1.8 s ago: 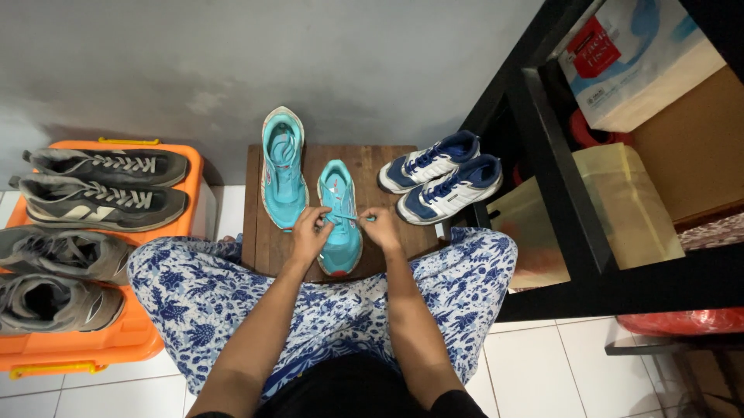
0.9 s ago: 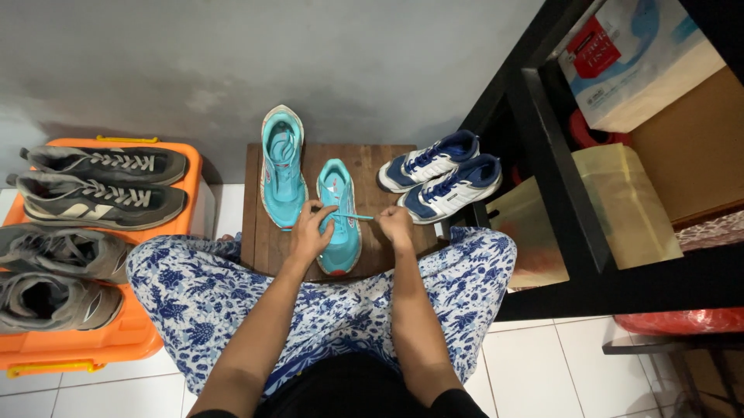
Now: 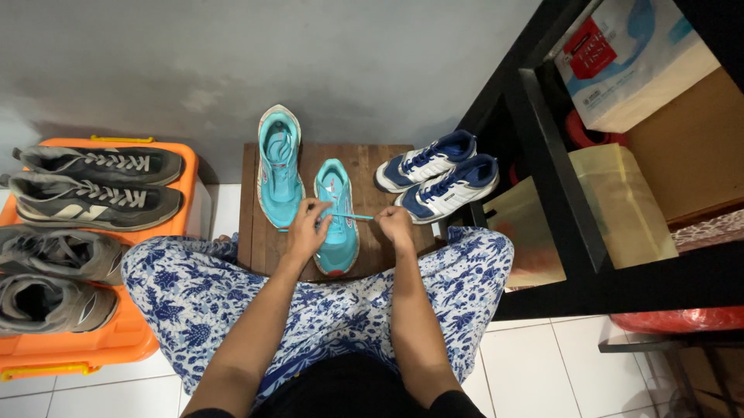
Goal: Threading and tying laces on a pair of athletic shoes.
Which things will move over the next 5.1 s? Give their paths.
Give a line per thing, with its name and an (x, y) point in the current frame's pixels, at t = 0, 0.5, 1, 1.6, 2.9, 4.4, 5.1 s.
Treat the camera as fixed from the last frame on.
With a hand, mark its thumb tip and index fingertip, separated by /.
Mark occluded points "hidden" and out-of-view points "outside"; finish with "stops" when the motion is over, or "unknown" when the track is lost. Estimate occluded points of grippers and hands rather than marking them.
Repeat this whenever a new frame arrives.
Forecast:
turquoise shoelace: (350, 216) (349, 215) (348, 211) (338, 220) (309, 211) (333, 229) (336, 224)
left hand: (331, 218)/(332, 205) (331, 218)/(327, 212) (323, 217)/(323, 218) (346, 239)/(335, 221) (298, 208)/(298, 203) (316, 222)/(320, 222) (330, 229)/(325, 221)
right hand: (377, 218)/(376, 219) (376, 215)/(377, 215) (379, 208)/(380, 206) (341, 206)/(343, 200) (302, 244)/(298, 240) (349, 240)/(348, 239) (347, 214)/(348, 212)

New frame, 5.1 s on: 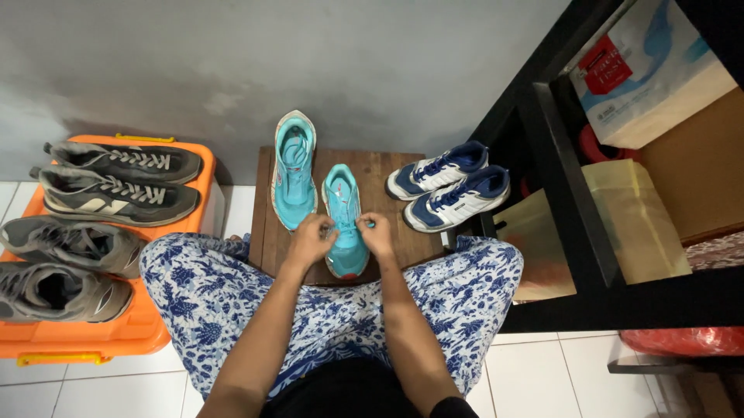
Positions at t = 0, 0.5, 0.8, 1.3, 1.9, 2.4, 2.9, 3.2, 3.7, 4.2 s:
left hand: (339, 233)/(335, 225) (340, 242)/(335, 238) (341, 238)/(341, 230) (340, 231)/(340, 224) (334, 225)/(334, 218) (326, 227)/(340, 216) (344, 230)/(346, 229) (346, 233)/(345, 239) (354, 238)/(354, 232) (342, 224)/(342, 224)
right hand: (356, 219)/(356, 217) (360, 215)/(359, 217) (369, 220)/(369, 209) (377, 207)/(374, 204) (352, 219)/(353, 218) (338, 226)/(339, 226) (338, 223)/(338, 220) (378, 203)/(379, 199) (350, 212)/(350, 207) (351, 219)/(348, 215)

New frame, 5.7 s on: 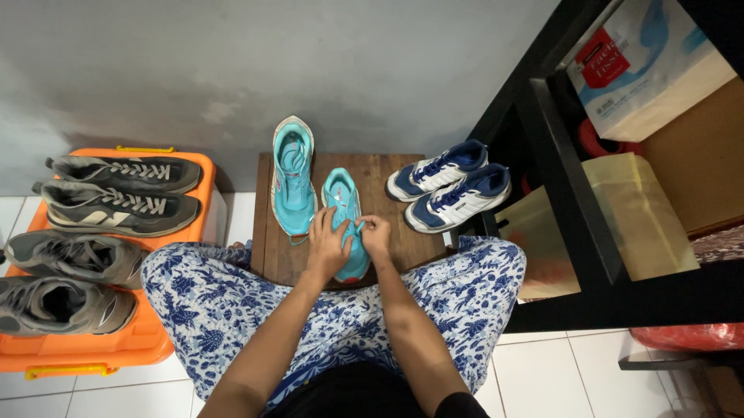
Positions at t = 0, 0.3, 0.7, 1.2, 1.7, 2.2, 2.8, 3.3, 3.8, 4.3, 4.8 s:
turquoise shoelace: (351, 225) (352, 225) (351, 225) (351, 224) (350, 224) (350, 224) (340, 219) (332, 221) (339, 224) stops
left hand: (351, 237)/(348, 222) (350, 236)/(346, 220) (349, 238)/(345, 219) (353, 239)/(349, 218) (336, 235)/(351, 218) (349, 229)/(345, 224) (325, 214)/(324, 216) (286, 200)/(287, 200) (332, 225)/(331, 226) (318, 226)/(307, 230) (334, 242)/(324, 236)

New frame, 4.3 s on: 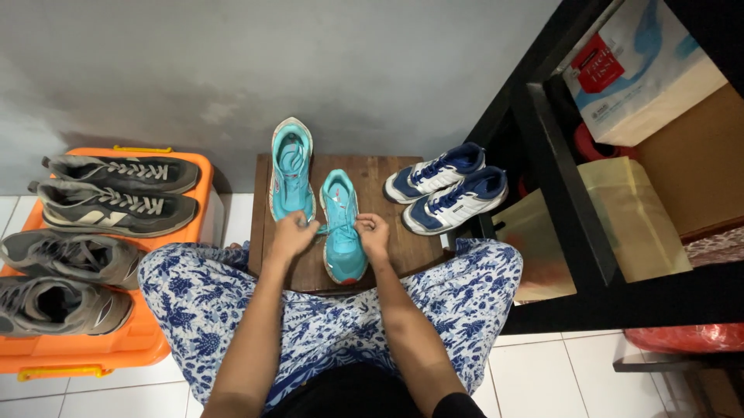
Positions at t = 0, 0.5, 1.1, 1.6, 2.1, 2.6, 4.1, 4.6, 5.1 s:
left hand: (317, 226)/(306, 230) (334, 242)/(323, 237) (299, 205)/(300, 213) (319, 225)/(314, 229) (320, 219)/(318, 228) (318, 219)/(317, 224) (308, 212)/(311, 219) (307, 211)/(308, 218) (298, 209)/(300, 214)

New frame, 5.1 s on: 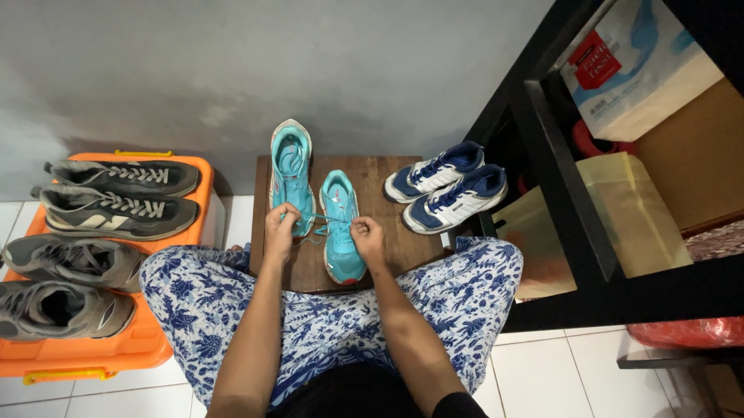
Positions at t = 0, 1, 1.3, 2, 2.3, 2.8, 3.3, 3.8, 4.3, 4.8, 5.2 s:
turquoise shoelace: (328, 222) (323, 225) (323, 225) (343, 228) (341, 227) (339, 236) (340, 234) (341, 220) stops
left hand: (298, 209)/(300, 214) (287, 206)/(289, 211) (303, 213)/(305, 216) (335, 236)/(334, 238) (329, 234)/(327, 236) (325, 260)/(324, 263) (333, 236)/(328, 224) (333, 226)/(330, 231) (323, 215)/(325, 220) (325, 220)/(331, 212) (323, 222)/(332, 214)
right hand: (350, 227)/(351, 222) (327, 250)/(354, 219) (326, 258)/(354, 217) (360, 223)/(363, 220) (364, 219)/(366, 223) (351, 233)/(361, 237) (349, 236)/(358, 236) (355, 213)/(353, 207) (341, 210)/(341, 207) (338, 209)/(339, 205) (344, 210)/(340, 201)

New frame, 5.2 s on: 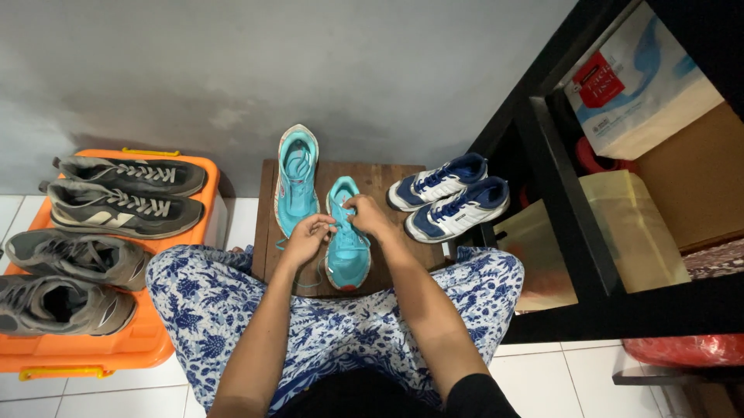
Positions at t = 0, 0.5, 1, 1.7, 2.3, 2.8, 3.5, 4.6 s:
turquoise shoelace: (342, 230) (342, 231) (345, 227) (343, 228) (346, 226) (362, 223) (350, 236) (329, 235)
left hand: (327, 227)/(336, 220) (323, 236)/(340, 219) (336, 234)/(339, 218) (341, 236)/(341, 218) (340, 232)/(341, 229) (335, 231)/(333, 233) (324, 223)/(316, 232) (322, 214)/(323, 213)
right hand: (347, 217)/(344, 207) (349, 209)/(343, 211) (359, 214)/(349, 213) (344, 229)/(341, 224) (345, 217)/(342, 222) (402, 205)/(387, 208) (406, 213)/(389, 216) (331, 241)/(330, 241)

